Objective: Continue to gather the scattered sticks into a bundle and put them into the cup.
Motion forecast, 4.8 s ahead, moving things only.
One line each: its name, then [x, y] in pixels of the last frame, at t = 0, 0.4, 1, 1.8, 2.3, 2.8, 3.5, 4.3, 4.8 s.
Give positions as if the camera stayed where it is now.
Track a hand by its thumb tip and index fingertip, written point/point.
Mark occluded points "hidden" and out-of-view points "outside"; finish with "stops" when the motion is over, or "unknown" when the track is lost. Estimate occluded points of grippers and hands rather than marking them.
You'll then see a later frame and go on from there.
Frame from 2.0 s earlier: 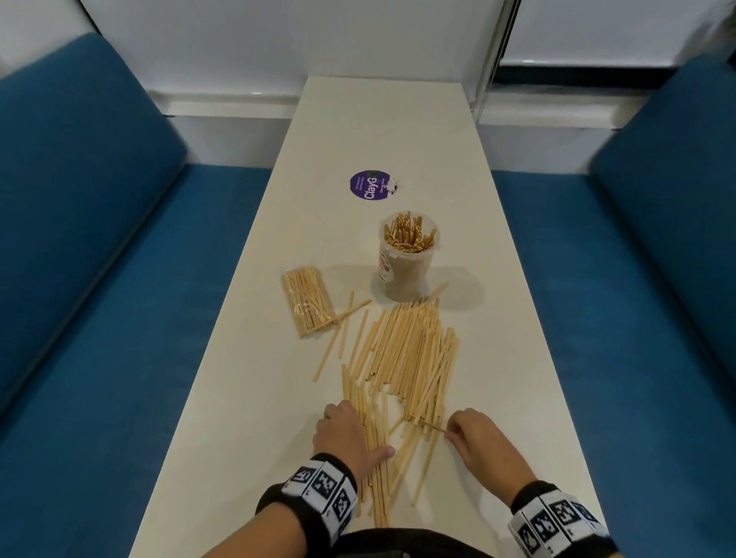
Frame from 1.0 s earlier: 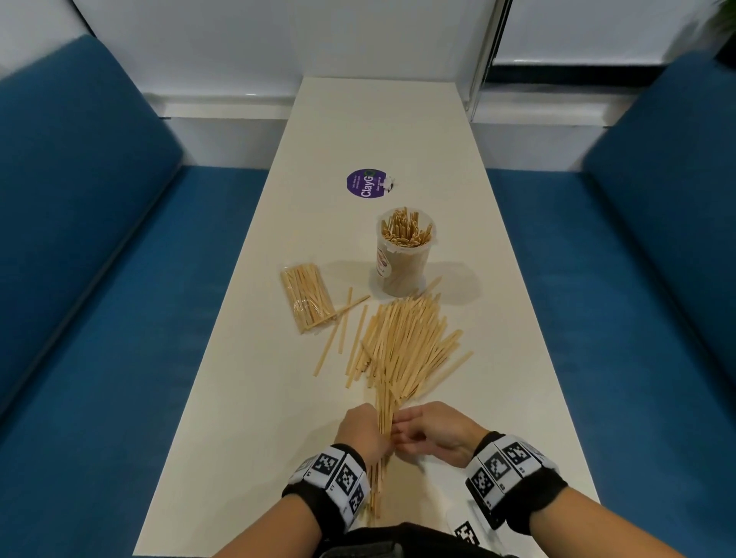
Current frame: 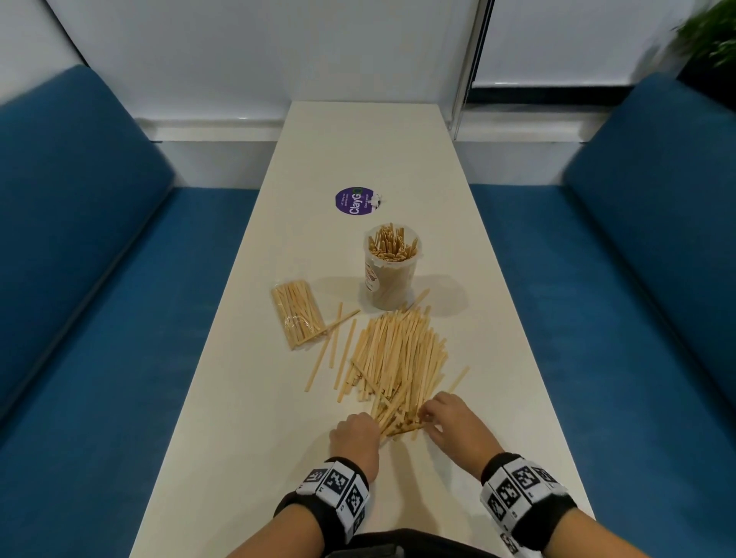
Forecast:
bundle of wooden sticks: [384, 429] [373, 432] [350, 447] [331, 398] [339, 393] [259, 425] [272, 427] [281, 393] [320, 359]
left hand: [362, 440]/[361, 424] [344, 501]/[354, 464] [332, 442]/[341, 427] [349, 372]/[350, 380] [342, 336]/[353, 352] [258, 403]/[262, 406] [281, 378]/[283, 395] [288, 364]/[291, 374] [337, 368]/[318, 359]
right hand: [424, 419]/[417, 417] [433, 450]/[433, 441] [381, 384]/[397, 395] [388, 338]/[378, 348] [346, 361]/[333, 354] [332, 427]/[327, 421] [302, 405]/[305, 411] [347, 323]/[329, 319] [350, 364]/[345, 364]

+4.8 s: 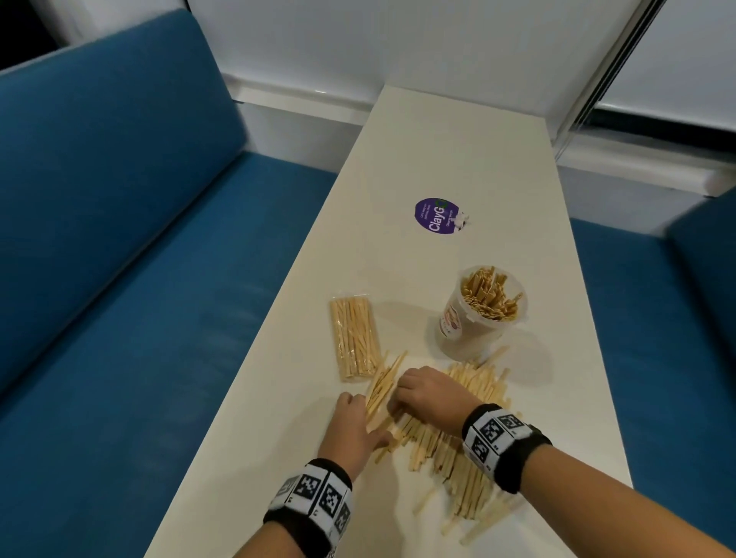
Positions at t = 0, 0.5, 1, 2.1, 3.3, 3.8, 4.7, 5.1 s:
bundle of wooden sticks: [373, 405] [309, 377] [374, 380] [454, 391] [511, 423] [484, 401] hidden hidden
left hand: [391, 423]/[370, 403] [345, 365]/[330, 366] [399, 347]/[384, 348] [484, 402]/[493, 401] [460, 425]/[479, 468] [445, 445]/[443, 439] unknown
right hand: [405, 418]/[399, 417] [413, 375]/[405, 375] [395, 393]/[393, 394] [480, 396]/[429, 369] [500, 363]/[493, 417] [490, 366]/[484, 393] unknown

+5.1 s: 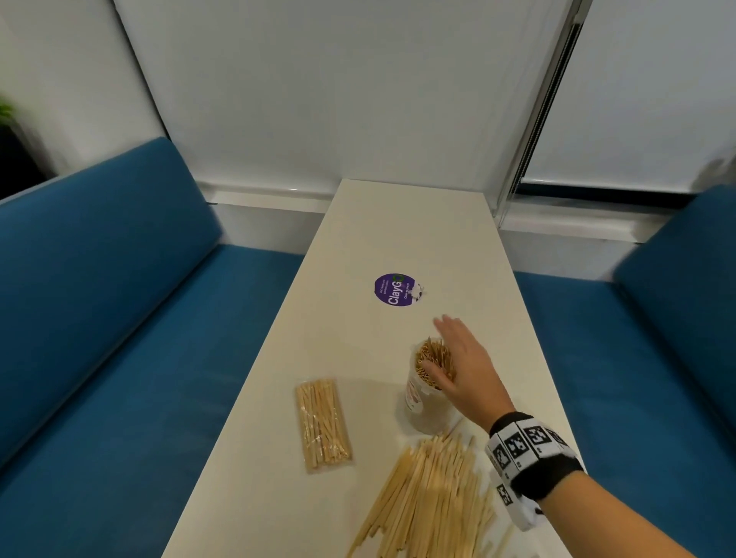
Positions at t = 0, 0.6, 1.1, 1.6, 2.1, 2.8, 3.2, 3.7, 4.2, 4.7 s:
bundle of wooden sticks: hidden hidden [435, 520] [433, 524] [425, 547] [405, 529] [372, 440] [394, 436] [378, 475] [387, 488]

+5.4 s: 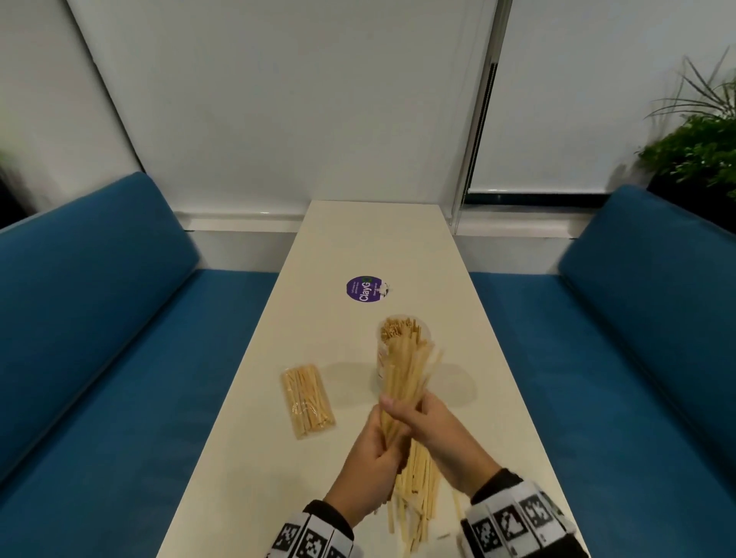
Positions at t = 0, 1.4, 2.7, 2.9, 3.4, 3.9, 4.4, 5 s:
bundle of wooden sticks: [400, 403] [411, 399] [412, 389] [381, 406] [409, 387] [432, 306] [412, 326] hidden
left hand: [410, 420]/[414, 395] [426, 436]/[416, 453] [340, 399]/[392, 411] [359, 399]/[398, 397] [381, 395]/[406, 423] [422, 355]/[378, 309] [419, 347]/[395, 292] [428, 338]/[415, 314]
right hand: [378, 390]/[377, 388] [389, 369]/[384, 393] [394, 339]/[396, 373] [348, 373]/[360, 394] [391, 358]/[402, 376] [423, 288]/[428, 298] [400, 314]/[413, 320] [425, 355]/[432, 325]

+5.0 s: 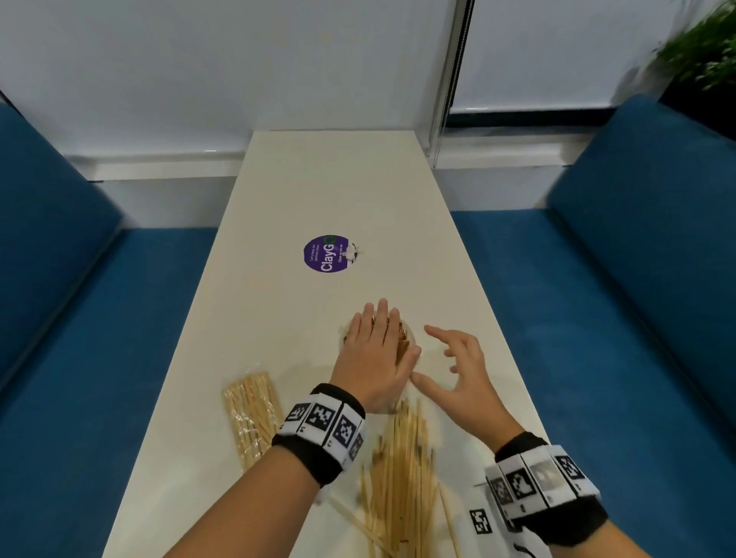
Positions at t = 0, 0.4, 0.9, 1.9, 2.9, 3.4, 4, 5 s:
bundle of wooden sticks: [401, 483] [401, 483] [386, 496] [374, 513] [376, 500] [350, 466] [340, 407] [396, 476]
left hand: [413, 344]/[393, 305] [341, 380]/[338, 369] [360, 503]/[361, 497] [375, 503]/[401, 519] [389, 538]/outside [350, 488]/[369, 500] [350, 470]/[363, 485] outside/[426, 551]
right hand: [410, 372]/[418, 327] [415, 463]/[451, 449] [388, 494]/[405, 469] [376, 519]/[370, 529] [362, 482]/[349, 497] [394, 473]/[355, 522] [373, 502]/[325, 551] [381, 475]/[355, 528]

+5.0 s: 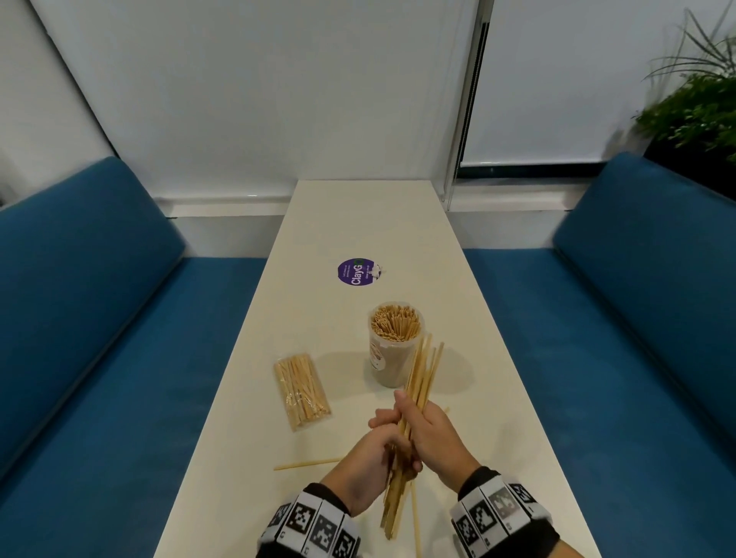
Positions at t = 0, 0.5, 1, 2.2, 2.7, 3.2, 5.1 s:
bundle of wooden sticks: [409, 435] [421, 374] [401, 397] [409, 411] [356, 414] [317, 413] hidden
left hand: [407, 446]/[427, 436] [371, 402]/[407, 418] [374, 411]/[396, 412] [374, 379]/[408, 400] [356, 380]/[380, 396] [294, 377]/[319, 400] unknown
right hand: [397, 387]/[379, 424] [410, 356]/[397, 378] [378, 367]/[394, 353] [377, 369]/[382, 400] [343, 432]/[359, 395] [350, 409]/[332, 423] unknown

